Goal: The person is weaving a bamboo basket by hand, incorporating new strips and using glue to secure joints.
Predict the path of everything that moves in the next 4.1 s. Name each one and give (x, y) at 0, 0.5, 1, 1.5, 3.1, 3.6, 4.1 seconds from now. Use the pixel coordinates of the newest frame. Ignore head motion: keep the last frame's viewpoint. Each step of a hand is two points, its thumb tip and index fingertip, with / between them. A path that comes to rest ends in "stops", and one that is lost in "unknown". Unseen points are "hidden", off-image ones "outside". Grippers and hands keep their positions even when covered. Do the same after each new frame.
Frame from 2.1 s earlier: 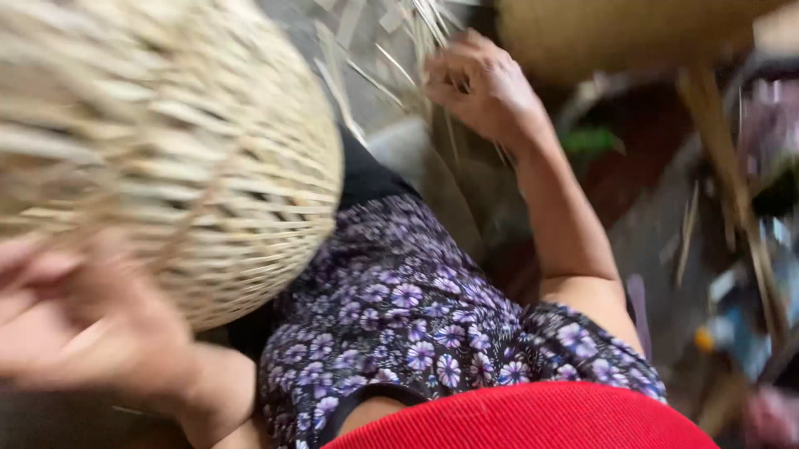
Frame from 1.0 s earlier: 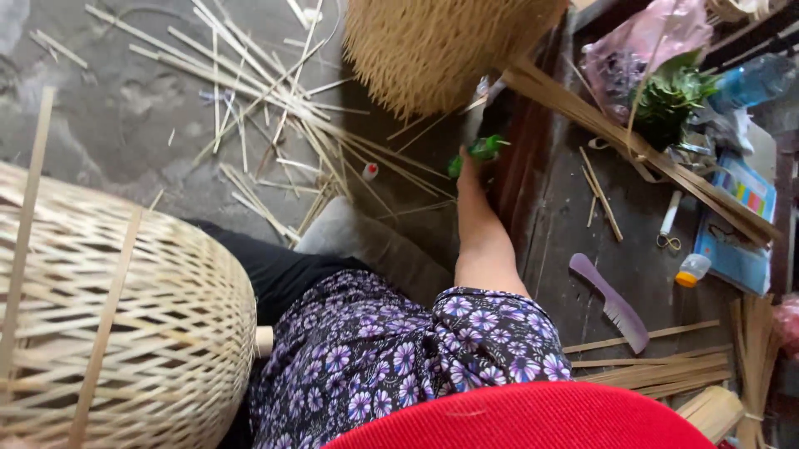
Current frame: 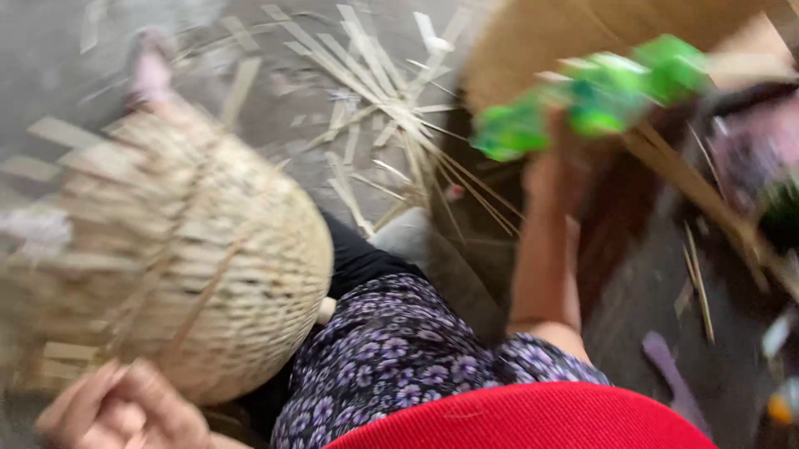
green plastic bottle: (581, 102) (524, 174) (334, 302) (348, 281) (339, 267) (334, 280) (431, 298)
green bottle cap with nozzle: (672, 67) (586, 127) (300, 301) (259, 306) (201, 310) (212, 352) (215, 379)
left hand: (138, 368)/(118, 375) (198, 340)/(186, 341) (261, 332)/(268, 283) (235, 332)/(208, 295) (200, 329)/(176, 291) (206, 361)/(171, 366) (270, 343)/(192, 318)
right hand: (555, 109)/(577, 82) (495, 188)/(533, 136) (346, 348)/(282, 289) (323, 348)/(269, 291) (311, 322)/(274, 266) (324, 327)/(281, 265) (378, 337)/(395, 323)

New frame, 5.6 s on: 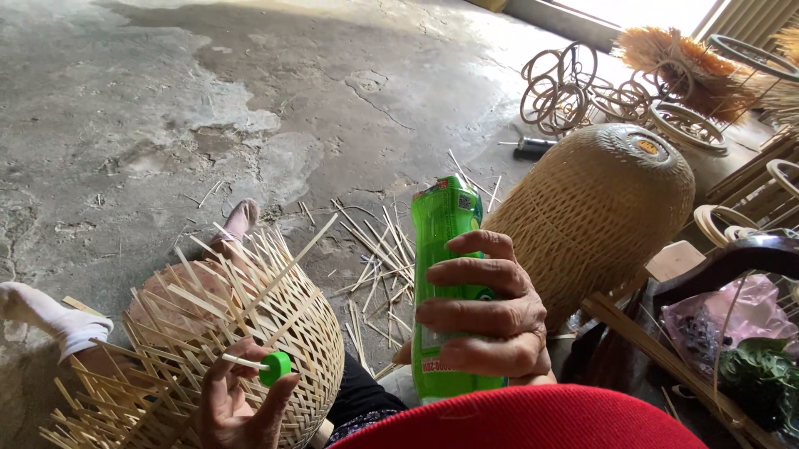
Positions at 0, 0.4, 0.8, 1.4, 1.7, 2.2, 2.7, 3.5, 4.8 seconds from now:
green plastic bottle: (456, 297) (455, 296) (451, 296) (416, 344) (350, 356) (350, 366) (359, 383) (351, 367) (356, 365)
green bottle cap with nozzle: (275, 368) (275, 368) (274, 369) (273, 373) (300, 369) (322, 359) (329, 373) (323, 356) (331, 354)
left hand: (294, 382)/(255, 344) (294, 383)/(255, 346) (293, 384)/(255, 347) (294, 386)/(241, 353) (322, 382)/(283, 349) (334, 374)/(307, 341) (336, 391)/(329, 367) (325, 374)/(325, 349) (336, 376)/(329, 349)
right hand: (392, 368)/(449, 350) (392, 368)/(452, 350) (389, 368)/(445, 349) (382, 385)/(379, 305) (346, 406)/(329, 335) (342, 411)/(325, 346) (360, 427)/(326, 364) (350, 412)/(322, 354) (354, 408)/(329, 352)

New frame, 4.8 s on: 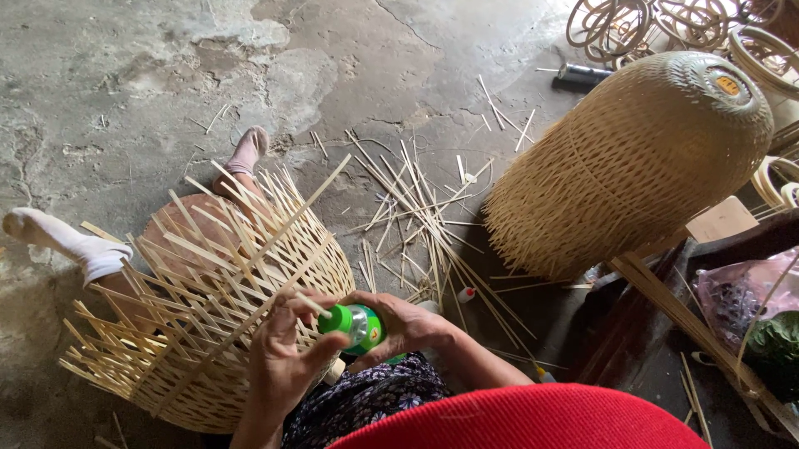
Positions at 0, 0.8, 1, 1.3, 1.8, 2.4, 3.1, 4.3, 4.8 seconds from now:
green plastic bottle: (361, 329) (362, 323) (376, 338) (388, 364) (376, 317) (395, 350) (533, 270) (565, 313) (565, 313)
green bottle cap with nozzle: (335, 321) (338, 312) (350, 332) (371, 364) (357, 308) (373, 337) (543, 263) (592, 308) (592, 308)
left hand: (340, 344)/(333, 315) (344, 336)/(335, 309) (354, 353)/(351, 327) (377, 394)/(377, 354) (366, 329)/(353, 303) (384, 369)/(380, 335) (361, 335)/(353, 310) (356, 341)/(351, 323) unknown
right hand: (358, 374)/(333, 314) (366, 368)/(340, 311) (389, 380)/(344, 327) (417, 399)/(361, 373) (379, 363)/(357, 304) (416, 387)/(368, 357) (519, 260)/(555, 250) (509, 271)/(519, 273) (365, 220)/(349, 224)

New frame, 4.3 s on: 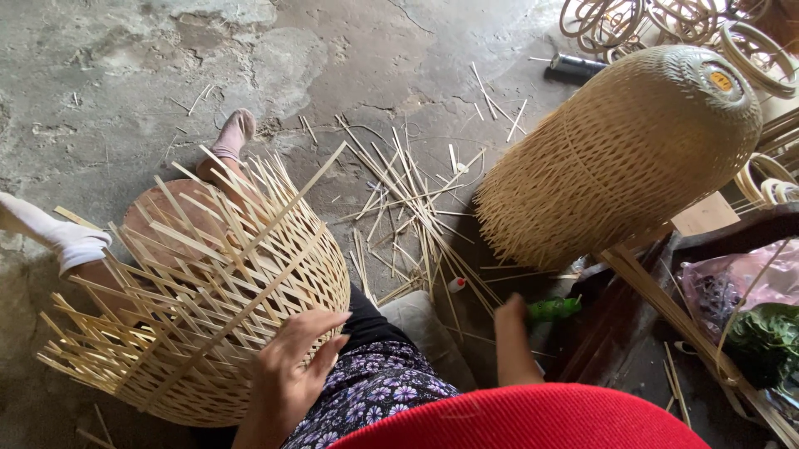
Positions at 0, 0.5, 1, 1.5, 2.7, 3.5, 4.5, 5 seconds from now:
unfinished woven bamboo basket: (206, 299) (206, 299) (216, 318) (102, 389) outside outside outside outside
right hand: (494, 273)/(504, 275) (356, 216)/(338, 219) (341, 217)/(315, 225) (380, 206)/(375, 200) (297, 277)/(288, 264) (281, 284)/(288, 257) (304, 272)/(301, 253) (339, 248)/(361, 241)

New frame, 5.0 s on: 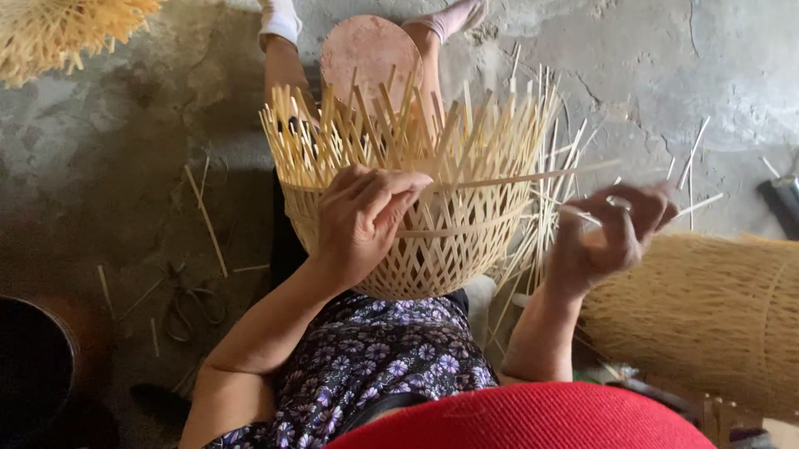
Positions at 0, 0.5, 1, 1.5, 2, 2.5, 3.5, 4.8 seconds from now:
right hand: (537, 192)/(564, 199) (473, 181)/(504, 141) (476, 175)/(491, 169) (532, 216)/(540, 212) (506, 175)/(519, 177) (474, 180)/(478, 164) (456, 191)/(466, 171) (442, 193)/(456, 181)

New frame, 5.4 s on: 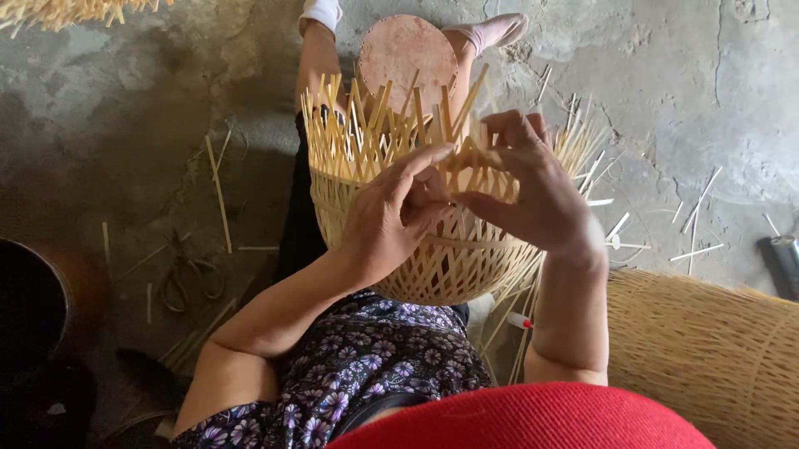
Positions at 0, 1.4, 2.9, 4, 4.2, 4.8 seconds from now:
unfinished woven bamboo basket: (439, 206) (418, 208) (439, 208) (436, 204) (437, 202) (435, 211)
left hand: (450, 209)/(444, 145) (273, 178)/(308, 169) (452, 206)/(448, 195) (457, 198)/(460, 174) (449, 203)/(448, 186) (452, 206)/(451, 190)
right hand: (451, 206)/(451, 172) (561, 211)/(538, 192) (478, 188)/(495, 178) (534, 180)/(547, 167) (503, 190)/(515, 183) (480, 183)/(492, 157)

